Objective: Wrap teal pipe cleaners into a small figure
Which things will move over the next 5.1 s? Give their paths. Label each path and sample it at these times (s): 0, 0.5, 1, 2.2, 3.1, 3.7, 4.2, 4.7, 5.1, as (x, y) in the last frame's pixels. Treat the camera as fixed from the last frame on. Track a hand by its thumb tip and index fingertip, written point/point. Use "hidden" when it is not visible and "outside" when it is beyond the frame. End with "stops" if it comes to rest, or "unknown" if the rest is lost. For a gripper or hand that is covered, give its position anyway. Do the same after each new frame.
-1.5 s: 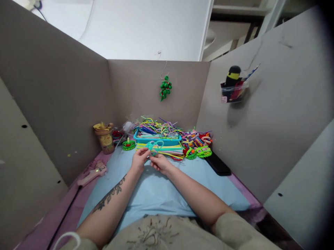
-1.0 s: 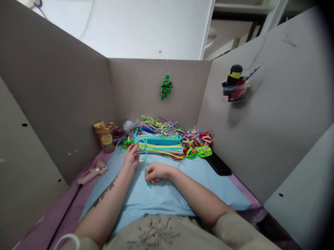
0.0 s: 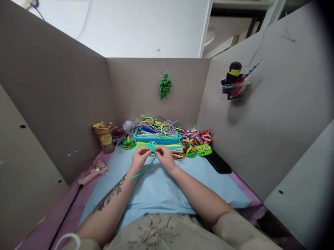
left hand: (152, 151)/(149, 150) (153, 152)/(150, 151) (155, 152)/(151, 151) (154, 154)/(152, 153) (149, 149)/(144, 151) (151, 151)/(145, 151) (149, 149)/(144, 149) (148, 150)/(142, 150) (153, 152)/(147, 152)
right hand: (156, 152)/(155, 152) (156, 152)/(154, 152) (156, 151)/(155, 150) (156, 151)/(158, 154) (150, 162)/(147, 157) (156, 155)/(153, 152) (151, 159)/(148, 160) (155, 153)/(154, 154) (158, 148)/(158, 149)

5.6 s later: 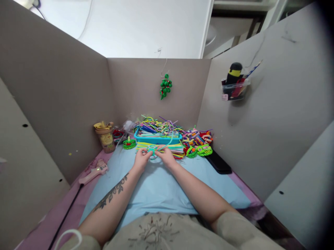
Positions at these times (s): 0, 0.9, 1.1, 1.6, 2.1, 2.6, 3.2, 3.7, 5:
teal pipe cleaner figure: (152, 151) (158, 145) (157, 146) (155, 147) (154, 148) (153, 150) (156, 152) (154, 152) (153, 150)
left hand: (153, 151)/(147, 153) (158, 157)/(156, 153) (157, 155)/(155, 154) (155, 154)/(153, 153) (153, 152)/(149, 145) (155, 154)/(153, 152) (154, 156)/(153, 152) (153, 153)/(151, 150) (153, 151)/(149, 149)
right hand: (155, 151)/(157, 151) (160, 145)/(162, 149) (160, 146)/(162, 150) (158, 148)/(160, 151) (157, 148)/(158, 152) (156, 150)/(159, 155) (168, 145)/(166, 143) (167, 142)/(166, 142) (157, 156)/(154, 150)

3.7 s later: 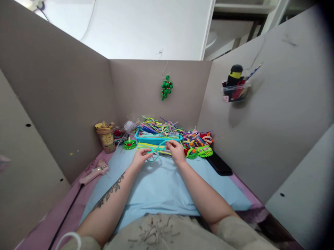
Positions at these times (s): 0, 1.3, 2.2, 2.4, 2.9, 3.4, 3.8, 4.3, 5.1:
teal pipe cleaner figure: (154, 153) (154, 151) (149, 148) (145, 152) (151, 148) (153, 150) stops
left hand: (153, 154)/(151, 151) (153, 152)/(149, 149) (148, 149)/(144, 148) (145, 148)/(141, 147) (152, 152)/(149, 149) (153, 153)/(151, 150) (155, 155)/(154, 152) stops
right hand: (167, 143)/(166, 143) (157, 157)/(154, 151) (146, 172)/(143, 175) (142, 185)/(137, 190) (156, 153)/(154, 153) (156, 153)/(154, 153) (157, 152)/(158, 153) stops

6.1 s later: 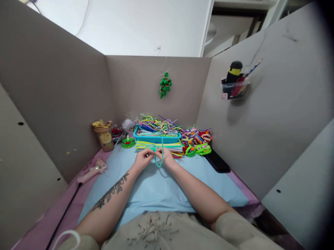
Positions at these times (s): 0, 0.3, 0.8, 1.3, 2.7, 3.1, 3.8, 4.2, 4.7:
left hand: (154, 155)/(154, 154) (153, 153)/(153, 152) (148, 149)/(146, 148) (151, 150)/(145, 148) (155, 155)/(150, 151) (156, 156)/(151, 152) (152, 153)/(149, 148) (154, 152)/(150, 147) (153, 151)/(147, 148)
right hand: (155, 153)/(157, 155) (155, 151)/(155, 153) (153, 157)/(149, 155) (154, 151)/(153, 151) (155, 151)/(161, 153) (157, 150)/(161, 151) (159, 147)/(161, 151) stops

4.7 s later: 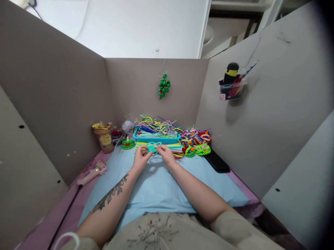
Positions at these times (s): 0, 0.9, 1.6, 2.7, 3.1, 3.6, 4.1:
left hand: (153, 152)/(147, 149) (151, 152)/(145, 150) (153, 155)/(148, 152) (149, 150)/(142, 151) (151, 151)/(145, 152) (148, 149)/(140, 151) (152, 152)/(145, 152)
right hand: (158, 147)/(159, 152) (167, 145)/(165, 145) (165, 144)/(166, 145) (156, 152)/(156, 153) (152, 154)/(150, 155) (143, 175)/(138, 178) (156, 150)/(157, 152)

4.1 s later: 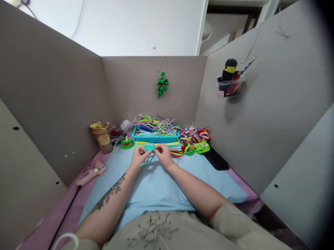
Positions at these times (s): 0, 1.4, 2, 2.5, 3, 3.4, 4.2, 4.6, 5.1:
right hand: (155, 149)/(156, 151) (152, 152)/(155, 154) (153, 152)/(155, 154) (150, 157)/(148, 155) (155, 149)/(155, 150) (152, 152)/(156, 152) (154, 150)/(159, 153) (156, 149)/(157, 149) (155, 150)/(160, 153)

